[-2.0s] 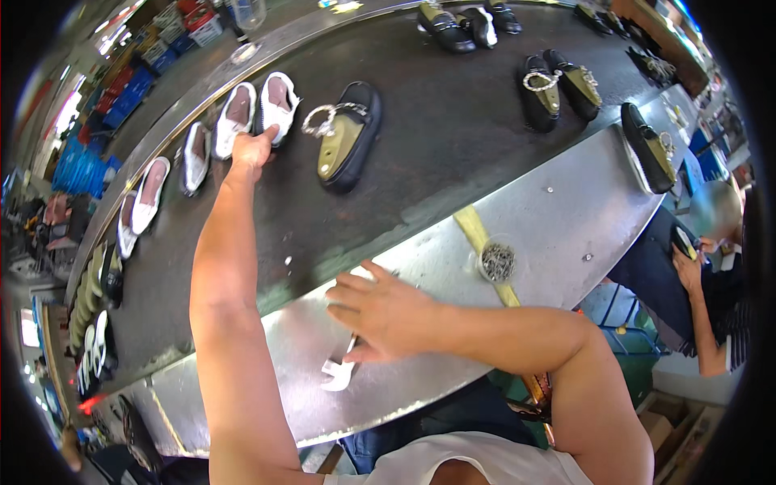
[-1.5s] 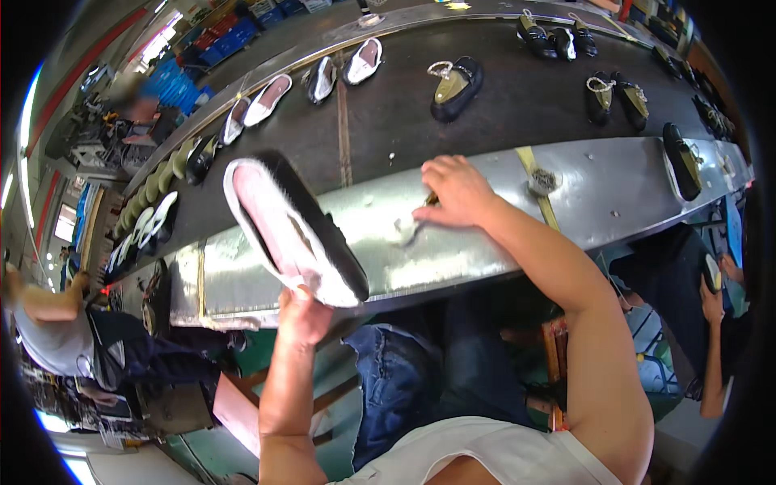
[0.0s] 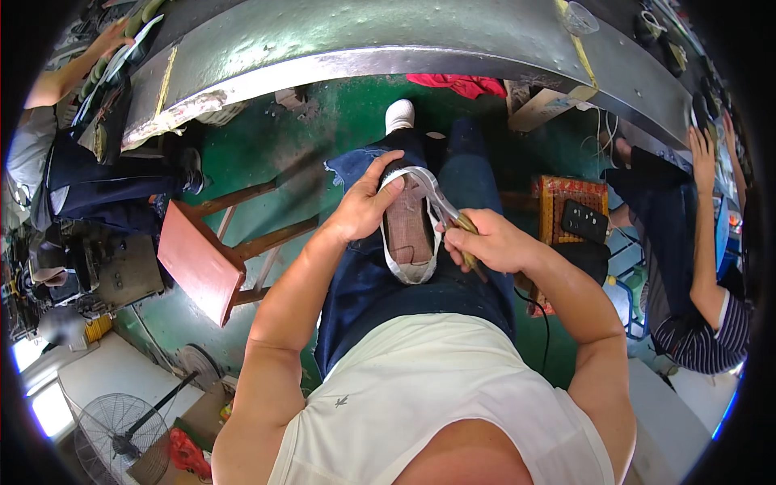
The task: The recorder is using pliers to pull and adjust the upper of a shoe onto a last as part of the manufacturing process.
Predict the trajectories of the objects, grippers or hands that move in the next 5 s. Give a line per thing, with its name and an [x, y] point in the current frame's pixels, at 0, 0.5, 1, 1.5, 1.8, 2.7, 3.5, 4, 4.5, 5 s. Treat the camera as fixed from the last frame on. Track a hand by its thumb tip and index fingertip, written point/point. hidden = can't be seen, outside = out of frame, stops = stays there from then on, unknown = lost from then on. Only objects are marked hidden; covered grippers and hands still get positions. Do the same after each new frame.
metal lasting pliers: [451, 216] [483, 197] [474, 195] [476, 179] [479, 169] [491, 217] [461, 239] [464, 225] [470, 180] [464, 225]
black loafer on a last: [410, 226] [409, 198] [448, 249] [450, 234] [447, 215] [444, 221] [444, 223] [437, 214] [441, 213] [445, 214]
left hand: [402, 181]/[403, 156] [399, 195]/[380, 143] [438, 266]/[444, 200] [449, 269]/[443, 188] [441, 243]/[444, 174] [431, 215]/[436, 213] [409, 213]/[433, 214] [406, 209]/[408, 199] [436, 223]/[436, 191] [428, 239]/[410, 209]
right hand: [448, 238]/[445, 240] [473, 226]/[469, 206] [459, 224]/[456, 209] [461, 207]/[456, 194] [465, 193]/[460, 183] [475, 237]/[475, 225] [487, 262]/[491, 248] [479, 246]/[479, 218] [475, 215]/[485, 221] [469, 236]/[474, 240]

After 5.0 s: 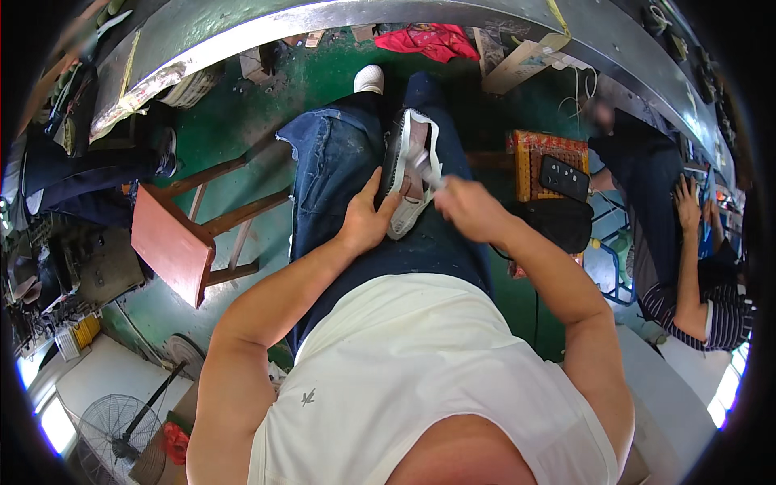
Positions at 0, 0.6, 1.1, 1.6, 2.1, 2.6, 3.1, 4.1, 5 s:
metal lasting pliers: [430, 178] [477, 176] [442, 195] [435, 186] [433, 190] [462, 169] [455, 161] [453, 172] [475, 185]
black loafer on a last: [411, 170] [394, 134] [412, 182] [405, 184] [407, 175] [411, 179] [400, 182] [417, 174] [399, 162]
left hand: [395, 197]/[375, 168] [406, 114]/[375, 80] [384, 156]/[393, 152] [381, 157]/[385, 151] [410, 151]/[395, 144] [420, 149]/[395, 146] [419, 158]/[384, 148] [415, 192]/[385, 147] [391, 188]/[381, 153]
right hand: [436, 189]/[444, 194] [472, 191]/[467, 194] [464, 222]/[466, 217] [445, 198]/[458, 196] [430, 199]/[437, 212] [471, 172]/[467, 185] [463, 176]/[473, 190] [470, 183]/[472, 199] [472, 200]/[466, 209]

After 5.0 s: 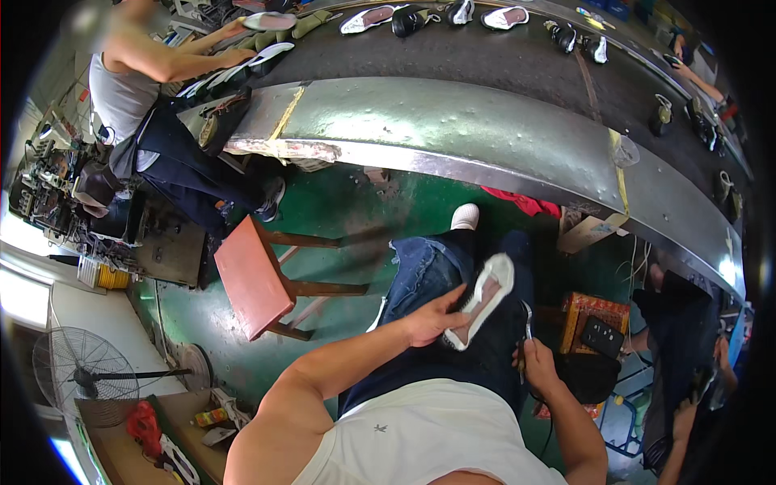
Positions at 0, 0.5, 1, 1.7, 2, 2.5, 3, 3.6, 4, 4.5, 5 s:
metal lasting pliers: [527, 333] [486, 362] [498, 360] [498, 360] [498, 360] [498, 360] [498, 360] [498, 360] [498, 360] [498, 360] [531, 351]
black loafer on a last: [480, 301] [486, 180] [488, 184] [498, 141] [492, 144] [579, 83] [577, 79] [578, 71] stops
black loafer on a last: [412, 19] [412, 19] [412, 19] [412, 19] [412, 19] [412, 19] [443, 17] [411, 21] [429, 24] [423, 85] [428, 118]
black loafer on a last: [373, 18] [373, 18] [373, 18] [373, 18] [373, 18] [373, 18] [373, 18] [373, 18] [391, 30] [372, 80] [379, 101]
left hand: [468, 318]/[467, 288] [456, 163]/[499, 174] [460, 186]/[495, 193] [499, 164]/[475, 185] [514, 207]/[499, 206] [477, 137]/[476, 133] [442, 31]/[415, 35] [390, 29]/[369, 28] [410, 46]/[387, 43] [400, 131]/[376, 111] [388, 250]/[404, 273]
right hand: [523, 344]/[516, 351] [497, 371]/[509, 358] [508, 314]/[515, 299] [494, 234]/[526, 183] [494, 234]/[520, 186] [572, 89]/[581, 99] [573, 104]/[589, 108] [573, 111]/[589, 106] [569, 110]/[587, 107] [518, 266]/[527, 246] [516, 372]/[527, 355]

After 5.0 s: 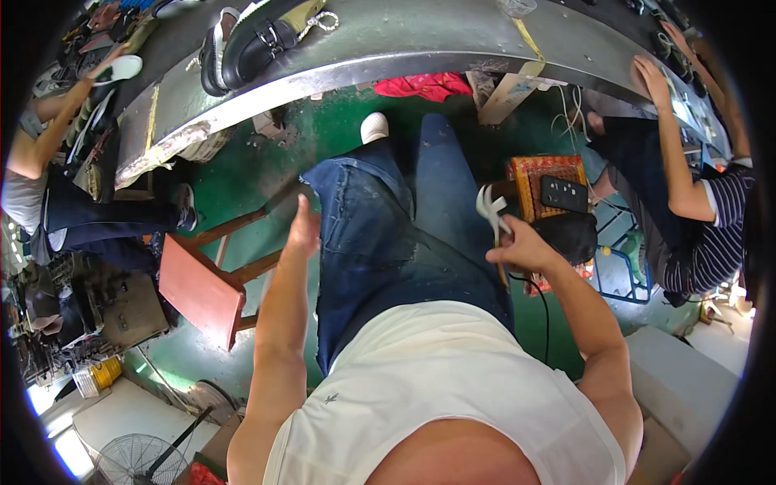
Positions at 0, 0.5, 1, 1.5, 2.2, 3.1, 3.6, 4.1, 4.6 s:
metal lasting pliers: [496, 228] [502, 221] [544, 183] [566, 220] [498, 259] [473, 217] [480, 222] [502, 215] [498, 204]
black loafer on a last: [269, 36] [269, 36] [269, 36] [269, 36] [269, 36] [269, 36] [266, 24] [328, 154] [428, 211]
left hand: [303, 194]/[331, 209] [240, 178]/[253, 172] [220, 243]/[234, 235] [322, 298]/[317, 292] [355, 350]/[352, 349] [285, 234]/[266, 215] [270, 51]/[245, 53] [307, 181]/[322, 156] [449, 178]/[425, 151]
right hand: [488, 258]/[491, 235] [495, 229]/[491, 226] [527, 221]/[538, 214] [545, 274]/[542, 259] [480, 328]/[485, 318] [469, 261]/[475, 252] [475, 249]/[481, 247] [489, 221]/[494, 226] [495, 222]/[486, 213]

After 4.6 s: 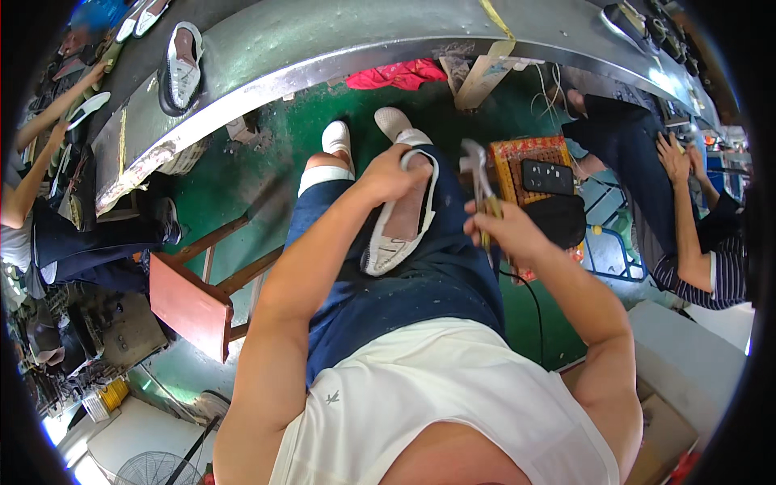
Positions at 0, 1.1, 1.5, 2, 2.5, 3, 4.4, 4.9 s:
metal lasting pliers: [483, 194] [411, 202] [408, 192] [431, 187] [367, 184] [345, 175] [451, 190] [421, 235]
black loafer on a last: [403, 212] [374, 219] [377, 217] [338, 196] [342, 244] [340, 232] [401, 217] [413, 220]
left hand: [425, 175]/[400, 147] [350, 176]/[344, 155] [355, 177]/[348, 155] [342, 217]/[294, 166] [363, 265]/[297, 203] [353, 257]/[298, 190] [386, 249]/[397, 206] [390, 248]/[384, 215]
right hand: [475, 218]/[466, 209] [413, 230]/[409, 228] [408, 213]/[412, 216] [419, 222]/[414, 199] [353, 230]/[345, 203] [353, 260]/[336, 186] [443, 221]/[447, 208] [460, 246]/[453, 228]

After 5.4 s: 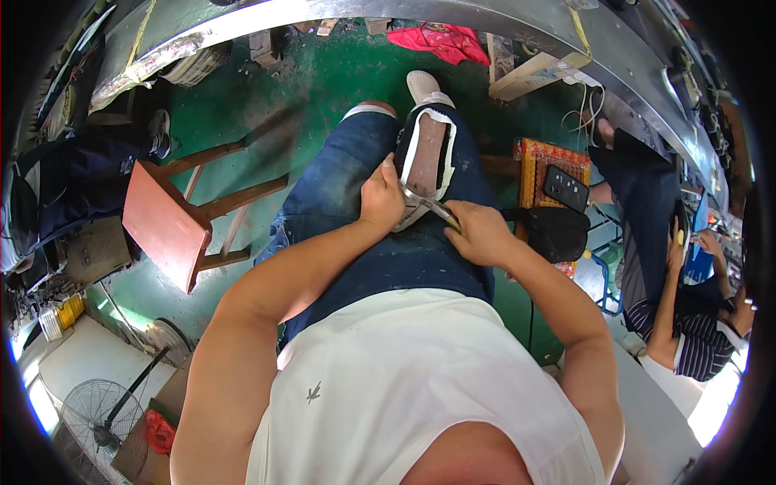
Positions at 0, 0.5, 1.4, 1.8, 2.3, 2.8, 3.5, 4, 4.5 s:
metal lasting pliers: [434, 207] [463, 181] [452, 190] [503, 193] [462, 192] [445, 172] [468, 181] [452, 148] [450, 175]
black loafer on a last: [423, 165] [436, 170] [434, 171] [431, 135] [427, 173] [423, 170] [428, 168] [425, 170] [431, 171]
left hand: [386, 161]/[391, 158] [420, 180]/[424, 151] [414, 211]/[402, 156] [436, 140]/[427, 86] [409, 171]/[408, 167] [405, 148]/[413, 140] [424, 161]/[435, 134] [429, 171]/[402, 137] [416, 202]/[403, 152]
right hand: [451, 232]/[453, 218] [476, 202]/[481, 189] [460, 210]/[466, 218] [493, 208]/[488, 206] [476, 221]/[474, 211] [455, 201]/[465, 198] [471, 191]/[461, 204] [461, 166]/[465, 185] [459, 190]/[465, 195]

